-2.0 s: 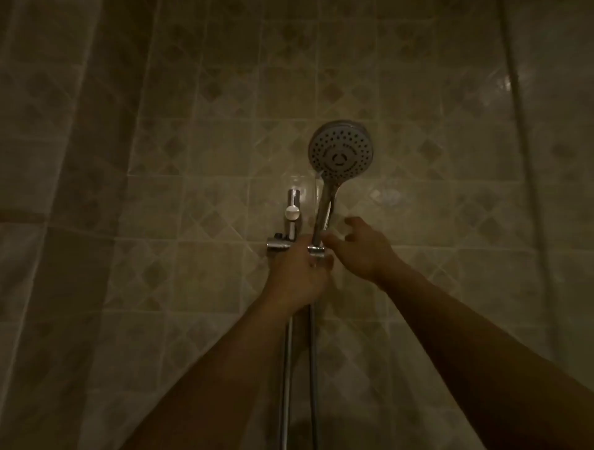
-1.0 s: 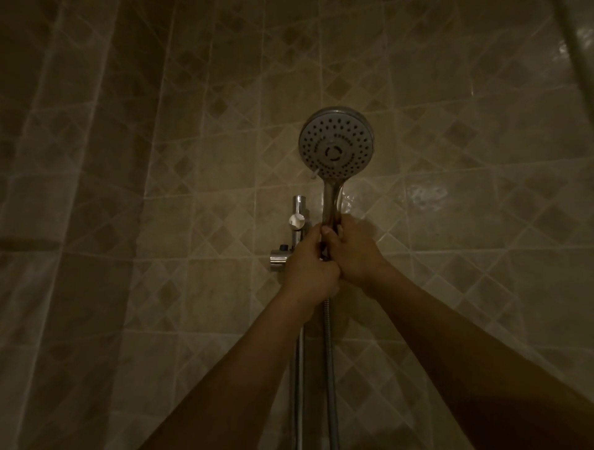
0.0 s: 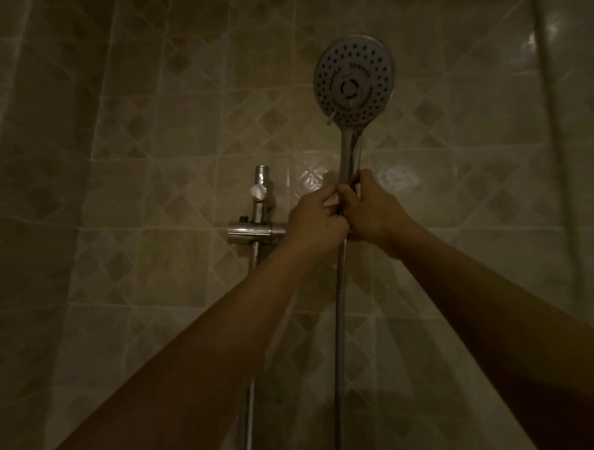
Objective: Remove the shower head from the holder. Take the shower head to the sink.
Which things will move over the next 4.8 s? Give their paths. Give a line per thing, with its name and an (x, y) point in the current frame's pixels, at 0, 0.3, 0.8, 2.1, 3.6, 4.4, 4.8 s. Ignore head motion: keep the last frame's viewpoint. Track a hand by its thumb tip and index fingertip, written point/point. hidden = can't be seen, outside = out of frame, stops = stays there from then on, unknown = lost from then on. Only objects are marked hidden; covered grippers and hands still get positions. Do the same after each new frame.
chrome shower head: (352, 119) (388, 157) (392, 237) outside hidden hidden hidden
metal shower hose: (340, 348) (395, 387) outside hidden hidden hidden hidden
left hand: (346, 223)/(357, 189) (396, 261)/(392, 223) (387, 372)/(400, 376) unknown
right hand: (337, 182)/(341, 186) (378, 214)/(385, 219) (378, 297)/(381, 307) outside unknown

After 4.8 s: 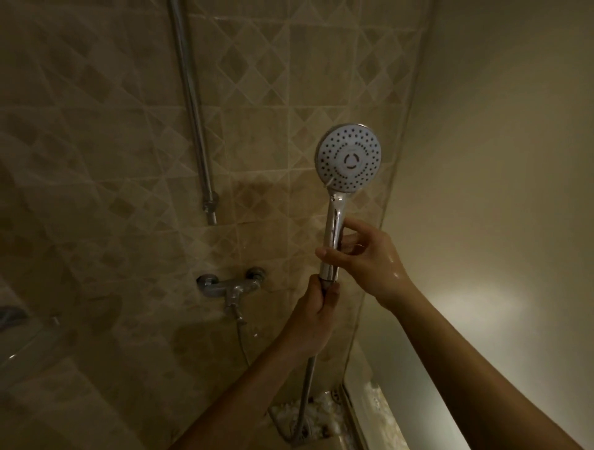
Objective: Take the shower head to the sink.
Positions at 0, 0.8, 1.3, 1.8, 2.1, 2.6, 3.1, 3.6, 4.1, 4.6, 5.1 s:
chrome shower head: (341, 189) (335, 201) (331, 195) (328, 191) (335, 192) (348, 189) (341, 195) (348, 202) (345, 201) (352, 197) (352, 200)
metal shower hose: (303, 408) (304, 409) (310, 405) (309, 406) (306, 403) (306, 405) (310, 408) (314, 411) (311, 414) stops
left hand: (338, 282)/(339, 291) (338, 289)/(336, 300) (345, 288)/(345, 296) (344, 288)/(343, 292) (341, 286)/(341, 291) (339, 288)/(340, 293) (348, 288)/(345, 299) (351, 298)/(352, 303) (348, 295)/(348, 300) (342, 293)/(342, 295) (346, 296)/(346, 300)
right hand: (320, 249)/(327, 225) (324, 262)/(325, 237) (323, 260)/(327, 234) (318, 258)/(327, 229) (326, 257)/(321, 228) (334, 250)/(333, 217) (335, 254)/(333, 227) (340, 265)/(341, 231) (337, 261)/(336, 231) (335, 257)/(330, 236) (331, 259)/(334, 237)

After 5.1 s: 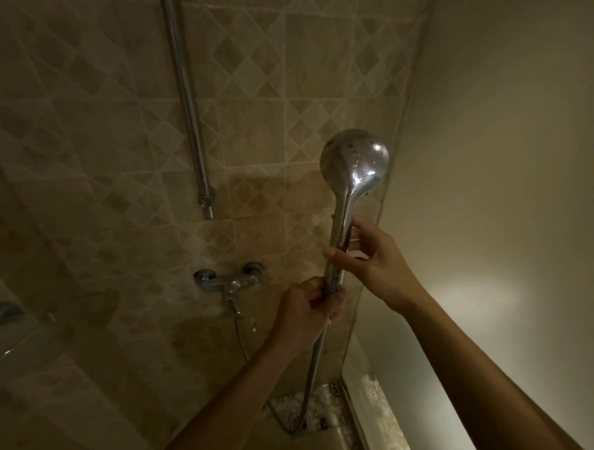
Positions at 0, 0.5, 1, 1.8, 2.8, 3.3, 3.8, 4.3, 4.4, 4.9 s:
chrome shower head: (348, 193) (343, 198) (363, 204) (358, 209) (406, 184) (374, 251) (370, 327) (360, 413) (359, 429) outside
metal shower hose: (304, 408) (306, 410) (304, 414) (309, 420) (303, 429) (270, 347) (281, 339) (276, 399) (274, 406) (270, 429)
left hand: (343, 290)/(342, 294) (344, 295)/(343, 301) (343, 297)/(342, 300) (351, 307)/(351, 311) (343, 324)/(347, 324) (341, 326)/(343, 324) (330, 368)/(329, 371) (320, 449)/outside outside outside
right hand: (327, 253)/(330, 231) (329, 257)/(335, 231) (326, 259)/(336, 225) (347, 268)/(344, 229) (380, 235)/(378, 204) (355, 279)/(353, 260) (353, 340)/(355, 327) (351, 427)/(352, 416) (351, 444)/(353, 433) outside

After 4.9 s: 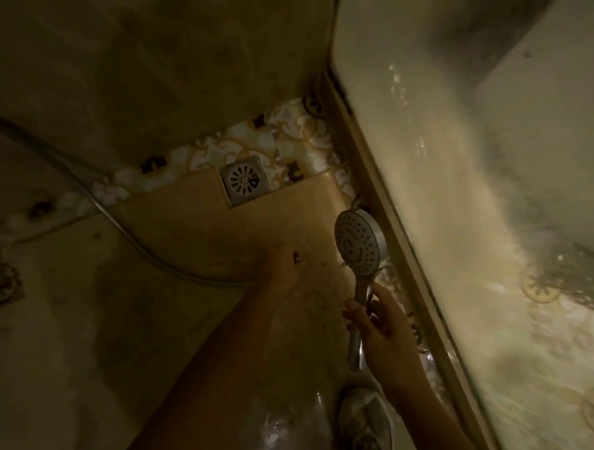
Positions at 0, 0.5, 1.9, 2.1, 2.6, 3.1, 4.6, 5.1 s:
chrome shower head: (363, 271) (378, 261) hidden hidden hidden hidden hidden hidden
metal shower hose: (113, 221) (88, 215) hidden hidden hidden hidden hidden hidden
right hand: (349, 300)/(356, 276) (367, 296)/(356, 271) unknown

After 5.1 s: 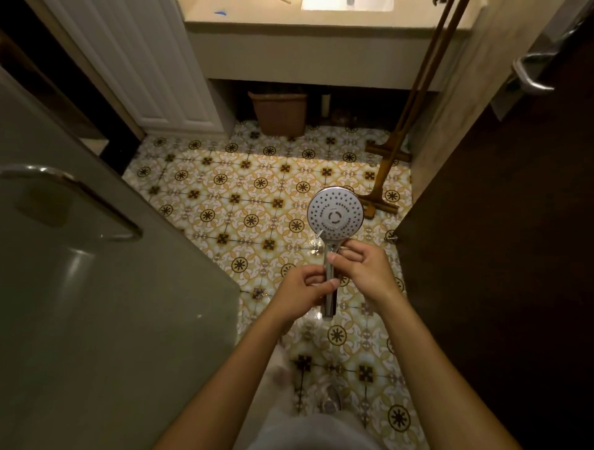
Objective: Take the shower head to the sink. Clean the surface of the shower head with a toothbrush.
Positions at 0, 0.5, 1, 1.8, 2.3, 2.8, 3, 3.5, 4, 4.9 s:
chrome shower head: (332, 238) (300, 148) (305, 105) (310, 44) (262, 6) outside outside outside outside outside
left hand: (337, 281)/(337, 278) (299, 183)/(302, 184) (304, 134)/(306, 138) (313, 66)/(315, 68) (263, 25)/(267, 31) (251, 7)/(254, 13) outside/(259, 3) outside outside outside
right hand: (329, 257)/(330, 255) (297, 163)/(296, 162) (301, 116)/(300, 113) (309, 54)/(307, 52) (260, 14)/(260, 12) outside outside outside outside outside

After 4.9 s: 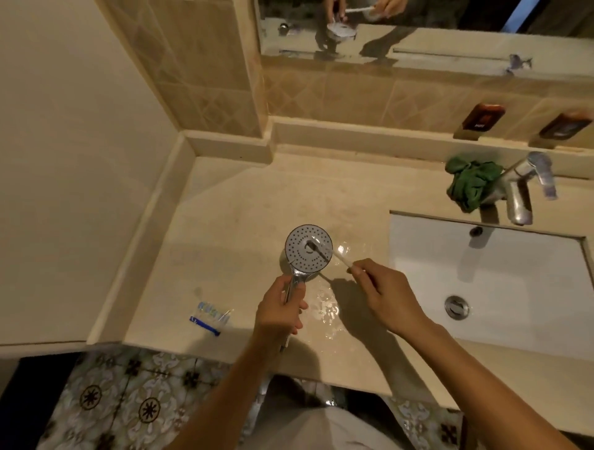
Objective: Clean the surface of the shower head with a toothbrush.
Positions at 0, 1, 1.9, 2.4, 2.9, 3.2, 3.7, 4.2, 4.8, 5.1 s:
chrome shower head: (302, 270) (350, 263) (337, 272) (336, 274) (331, 274) (332, 271) (334, 268) stops
thin toothbrush: (338, 257) (363, 252) (366, 247) (360, 249) (363, 247) (355, 261) (377, 235) (371, 243) (362, 257) (358, 263)
left hand: (302, 282)/(302, 279) (344, 274)/(346, 276) (333, 280)/(332, 277) (332, 283)/(330, 280) (329, 284)/(330, 286) (329, 280)/(330, 283) (332, 275)/(333, 278) (332, 271)/(332, 275) (333, 273)/(337, 279) (333, 274)/(337, 279)
right hand: (356, 269)/(349, 276) (382, 254)/(382, 266) (379, 260)/(377, 272) (375, 258)/(373, 268) (378, 260)/(381, 276) (371, 269)/(377, 283) (388, 247)/(388, 260) (388, 253)/(389, 268) (382, 265)/(388, 281) (380, 270)/(386, 286)

